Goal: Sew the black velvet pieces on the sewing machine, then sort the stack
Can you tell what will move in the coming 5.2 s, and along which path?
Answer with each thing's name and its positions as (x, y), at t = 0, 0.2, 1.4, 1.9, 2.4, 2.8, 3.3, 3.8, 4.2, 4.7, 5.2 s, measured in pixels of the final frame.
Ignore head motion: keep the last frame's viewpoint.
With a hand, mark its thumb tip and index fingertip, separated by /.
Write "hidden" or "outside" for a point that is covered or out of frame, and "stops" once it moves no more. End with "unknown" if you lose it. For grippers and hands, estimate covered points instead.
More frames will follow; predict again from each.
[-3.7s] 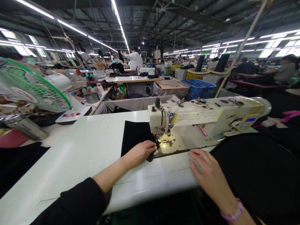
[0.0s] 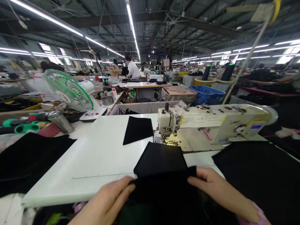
black velvet piece: (162, 175) (163, 164) (161, 172) (158, 170) (153, 168) (153, 168) (162, 158) (162, 159) (147, 168) (152, 171) (153, 161)
left hand: (132, 178)/(135, 179) (145, 147)/(145, 153) (140, 158)/(143, 157) (139, 152)/(139, 155) (136, 147)/(137, 149) (135, 146)/(135, 149) (133, 149)/(125, 151) (131, 147)/(121, 152) (152, 136)/(151, 136) (160, 143)/(158, 143) (161, 139)/(160, 137)
right hand: (187, 177)/(184, 182) (178, 156)/(181, 161) (174, 157)/(176, 157) (187, 151)/(186, 150) (185, 149)/(186, 146) (185, 150)/(186, 147) (185, 146)/(184, 147) (184, 148)/(186, 149) (171, 187)/(171, 186) (178, 189)/(172, 191) (177, 181)/(170, 183)

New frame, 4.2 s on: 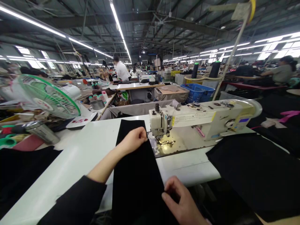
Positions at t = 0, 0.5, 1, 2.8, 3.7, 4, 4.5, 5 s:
black velvet piece: (137, 178) (145, 180) (144, 170) (139, 134) (133, 131) stops
black velvet piece: (258, 172) (258, 172) (258, 172) (252, 168) (195, 193) (163, 179) (136, 145) (150, 185)
left hand: (145, 140)/(143, 140) (154, 146)/(152, 146) (155, 141)/(154, 139) (150, 147)/(149, 140) (188, 189)/(184, 161) (154, 147)/(150, 148) unknown
right hand: (166, 192)/(166, 191) (174, 193)/(168, 196) (172, 185)/(166, 188) (227, 173)/(228, 172) (196, 165)/(192, 174) (181, 156)/(179, 149) (230, 142)/(220, 135) (181, 194)/(182, 204)

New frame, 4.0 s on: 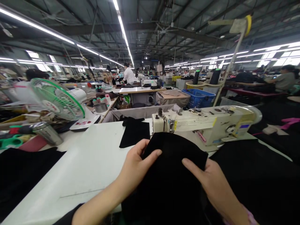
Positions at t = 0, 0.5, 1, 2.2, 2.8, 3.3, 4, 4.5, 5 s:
black velvet piece: (169, 178) (152, 145) (156, 186) (148, 181) (149, 181) (155, 177) (146, 169) (149, 180) (149, 172)
right hand: (184, 160)/(181, 153) (230, 145)/(221, 138) (184, 198)/(185, 208) (178, 160)/(180, 160) (181, 161)/(183, 157) (177, 156)/(178, 157) (174, 166)/(176, 165) (176, 198)/(169, 196) (174, 189)/(169, 191)

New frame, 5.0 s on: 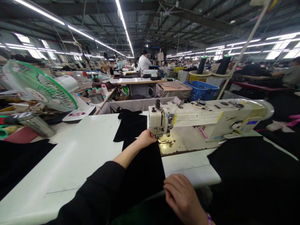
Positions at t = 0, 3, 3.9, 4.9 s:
black velvet piece: (142, 172) (120, 135) stops
black velvet piece: (255, 175) hidden (167, 175) (201, 172)
black velvet piece: hidden hidden (180, 188) (187, 171)
left hand: (153, 140)/(153, 138) (181, 224)/(178, 165) (167, 157)/(168, 162) (170, 158)/(164, 146)

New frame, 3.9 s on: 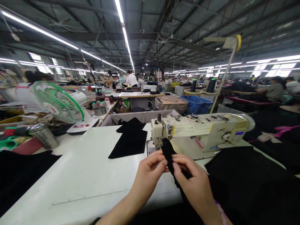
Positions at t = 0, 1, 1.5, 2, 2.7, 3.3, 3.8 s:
black velvet piece: (172, 161) (191, 154) (173, 165) (147, 196) (136, 193) (137, 196) (136, 166)
black velvet piece: (180, 184) (186, 169) (208, 177) (237, 186) stops
left hand: (170, 160)/(171, 165) (172, 159)/(167, 151) (139, 145)/(132, 146) (141, 150)/(139, 144) (119, 186)/(130, 165) (111, 221)/(125, 203) (125, 160)/(122, 161)
right hand: (173, 165)/(171, 162) (175, 167)/(179, 162) unknown

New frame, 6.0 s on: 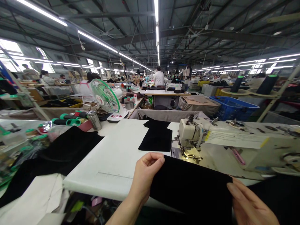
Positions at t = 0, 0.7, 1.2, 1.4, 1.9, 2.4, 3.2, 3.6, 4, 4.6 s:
black velvet piece: (192, 189) (186, 191) (187, 190) (184, 189) (166, 183) (172, 187) (171, 177) (170, 161) (169, 145) (165, 135)
left hand: (165, 159)/(163, 160) (161, 157)/(152, 160) (160, 159)/(150, 159) (159, 162)/(149, 159) (174, 144)/(172, 144) (179, 155)/(180, 154) (180, 150)/(179, 145) (182, 197)/(190, 191) (182, 170)/(186, 169) (177, 154)/(183, 151)
right hand: (229, 187)/(226, 180) (219, 175)/(216, 172) (218, 171)/(216, 172) (217, 169)/(218, 172) (195, 210)/(196, 205) (204, 218)/(196, 214) (202, 206)/(192, 199) (199, 195)/(189, 187) (191, 171)/(186, 169) (202, 175)/(197, 167)

